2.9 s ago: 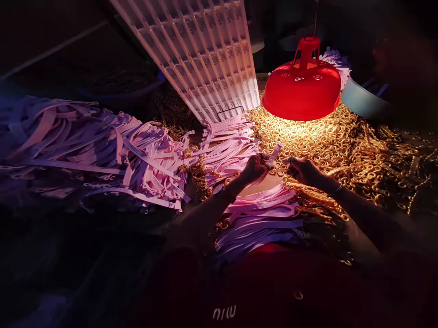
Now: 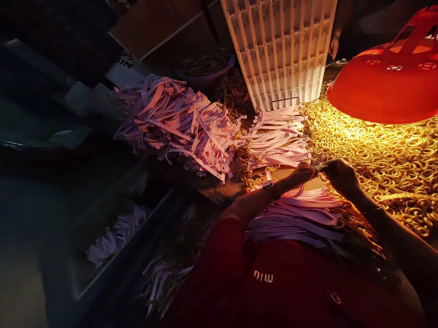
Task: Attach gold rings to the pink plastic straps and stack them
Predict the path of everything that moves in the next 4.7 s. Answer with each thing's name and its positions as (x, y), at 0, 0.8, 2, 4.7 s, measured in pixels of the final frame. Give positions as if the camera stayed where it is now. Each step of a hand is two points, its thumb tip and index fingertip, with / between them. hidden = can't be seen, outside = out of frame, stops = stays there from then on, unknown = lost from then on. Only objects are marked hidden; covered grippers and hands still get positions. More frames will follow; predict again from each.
pink plastic strap: (317, 169) (312, 165) (331, 170) hidden
gold ring clasp: (322, 169) (323, 158) (334, 168) hidden
left hand: (314, 173)/(311, 175) (325, 159)/(321, 160) (343, 167)/(326, 173) (297, 164)/(298, 165)
right hand: (321, 169)/(327, 172) (336, 150)/(338, 154) (326, 180)/(327, 170) (414, 183)/(406, 177)

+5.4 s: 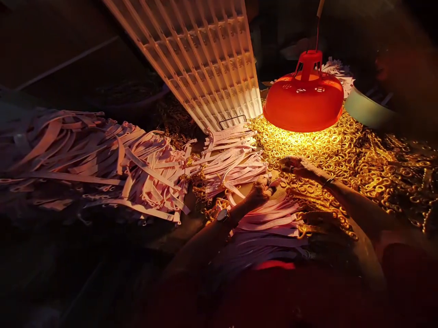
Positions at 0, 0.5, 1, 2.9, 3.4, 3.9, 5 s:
pink plastic strap: hidden hidden (234, 192) (233, 192) (237, 190) (272, 177) (289, 206)
gold ring clasp: hidden hidden (295, 145) (275, 178) (276, 171) (279, 173) hidden
right hand: (282, 173)/(280, 167) (283, 144)/(282, 143) (292, 146)/(293, 150) (275, 181)/(270, 189) (287, 154)/(291, 155) (280, 167)/(282, 172) (285, 216)/(287, 206)

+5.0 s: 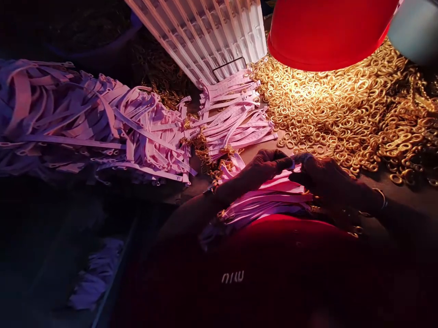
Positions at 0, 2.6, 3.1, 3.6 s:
left hand: (300, 160)/(288, 167) (243, 120)/(241, 116) (248, 129)/(245, 126) (245, 116)/(245, 109)

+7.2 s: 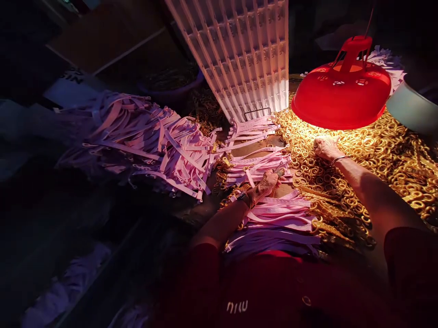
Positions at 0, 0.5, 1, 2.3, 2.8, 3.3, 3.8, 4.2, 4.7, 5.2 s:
pink plastic strap: hidden (252, 181) (252, 182) (304, 188) (296, 179) (288, 167) (296, 169) (295, 171) stops
gold ring clasp: hidden hidden (318, 150) hidden (303, 179) (297, 166) (301, 172) (302, 171) (305, 175) (303, 168)

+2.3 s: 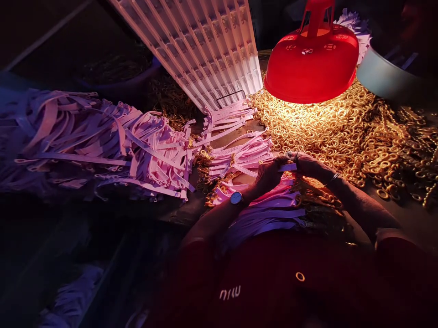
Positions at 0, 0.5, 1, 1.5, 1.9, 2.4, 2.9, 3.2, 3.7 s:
pink plastic strap: (287, 168) (278, 161) (269, 150) (277, 151) (277, 153) (280, 156) (277, 154) (291, 190) (291, 210)
gold ring clasp: hidden (285, 159) (278, 147) (282, 153) (283, 152) (286, 155) (282, 148) hidden hidden
left hand: (282, 170)/(287, 160) (277, 167)/(281, 170) (282, 149)/(280, 153) (287, 147)/(281, 154) (283, 150)/(276, 156) (287, 150)/(281, 156) (287, 148)/(280, 154) (294, 184)/(285, 188) (299, 212)/(291, 216)

